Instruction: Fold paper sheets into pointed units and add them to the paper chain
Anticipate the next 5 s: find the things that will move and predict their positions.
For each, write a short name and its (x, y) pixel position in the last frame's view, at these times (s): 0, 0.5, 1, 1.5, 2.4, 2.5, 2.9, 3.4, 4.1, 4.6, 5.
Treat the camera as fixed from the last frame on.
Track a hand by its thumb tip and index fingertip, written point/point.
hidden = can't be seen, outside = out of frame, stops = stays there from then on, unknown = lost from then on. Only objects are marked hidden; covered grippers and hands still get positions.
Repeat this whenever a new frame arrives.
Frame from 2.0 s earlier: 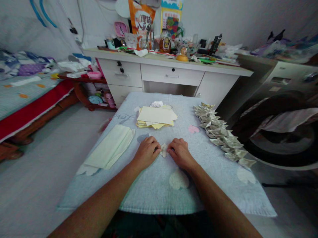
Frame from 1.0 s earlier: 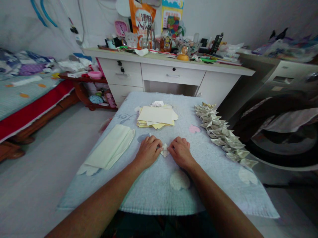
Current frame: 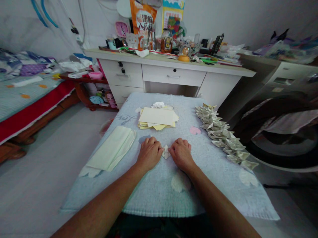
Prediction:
left hand: (163, 149)/(160, 150) (157, 147)/(160, 147) (164, 150)/(168, 148) (163, 151)/(167, 148) (164, 151)/(167, 143) (165, 150)/(166, 145) (167, 152)/(167, 147) (164, 150)/(163, 149) (166, 148)/(163, 151) (167, 149)/(163, 149) (166, 150)/(163, 147)

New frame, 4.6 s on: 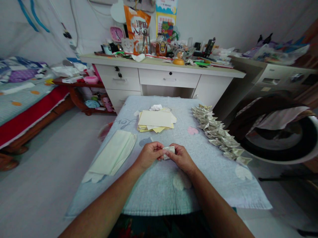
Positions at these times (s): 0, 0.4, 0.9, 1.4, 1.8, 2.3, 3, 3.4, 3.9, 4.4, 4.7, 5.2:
left hand: (167, 151)/(163, 150) (167, 151)/(164, 149) (164, 148)/(161, 148) (166, 150)/(162, 152) (166, 151)/(162, 151) (167, 156)/(166, 146) (166, 161)/(168, 160) (168, 161)/(167, 164) (166, 158)/(165, 159) (165, 155)/(164, 158) stops
right hand: (166, 152)/(168, 155) (167, 151)/(169, 156) (163, 155)/(162, 153) (166, 150)/(167, 150) (165, 150)/(168, 149) (174, 152)/(172, 152) (174, 160)/(171, 160) (173, 160)/(170, 161) (172, 157)/(171, 158) (172, 154)/(172, 157) stops

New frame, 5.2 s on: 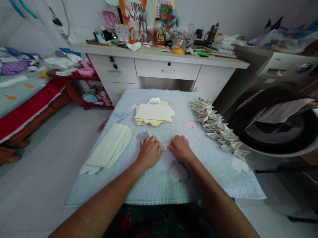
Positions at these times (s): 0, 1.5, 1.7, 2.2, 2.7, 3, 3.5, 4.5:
left hand: (162, 147)/(160, 150) (163, 150)/(159, 149) (162, 150)/(159, 149) (161, 149)/(159, 149) (160, 149)/(160, 147) (161, 150)/(161, 147) (162, 149)/(164, 144) (162, 146)/(162, 147)

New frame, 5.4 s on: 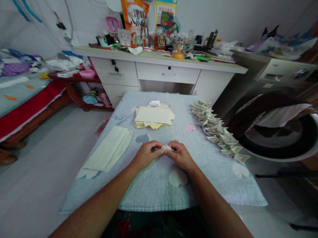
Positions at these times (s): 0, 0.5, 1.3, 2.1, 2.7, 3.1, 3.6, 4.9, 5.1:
left hand: (164, 151)/(164, 150) (161, 147)/(159, 145) (161, 148)/(159, 142) (160, 149)/(161, 146) (160, 149)/(162, 147) (161, 150)/(162, 148) (161, 150)/(162, 149) (159, 145)/(156, 145) (161, 148)/(161, 145)
right hand: (164, 151)/(168, 154) (165, 148)/(166, 150) (168, 146)/(168, 143) (168, 147)/(168, 147) (167, 148)/(165, 148) (166, 149)/(164, 150) (166, 150)/(162, 151) (161, 155)/(163, 148) (163, 150)/(167, 147)

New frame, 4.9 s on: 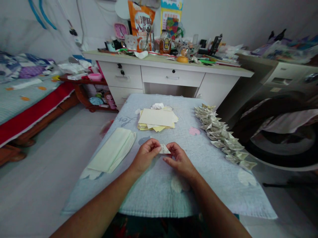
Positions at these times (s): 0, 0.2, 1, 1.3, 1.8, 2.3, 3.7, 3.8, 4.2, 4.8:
left hand: (162, 148)/(159, 148) (164, 151)/(164, 148) (166, 154)/(165, 148) (164, 151)/(163, 147) (166, 155)/(163, 145) (167, 156)/(162, 151) (169, 158)/(165, 157) (169, 159)/(166, 156) (166, 153)/(165, 154) (164, 153)/(165, 153)
right hand: (164, 158)/(166, 151) (166, 153)/(170, 150) (170, 153)/(169, 148) (170, 155)/(165, 150) (170, 156)/(166, 148) (165, 153)/(167, 153) stops

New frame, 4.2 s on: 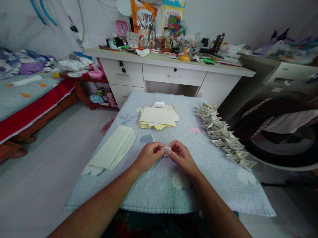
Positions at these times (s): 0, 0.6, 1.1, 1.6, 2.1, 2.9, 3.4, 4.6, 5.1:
left hand: (167, 151)/(166, 152) (165, 151)/(166, 152) (163, 154)/(168, 150) (167, 153)/(167, 153) (166, 152)/(165, 154) (165, 151)/(165, 152) (162, 151)/(163, 152) (163, 150)/(163, 152) (162, 150)/(160, 150)

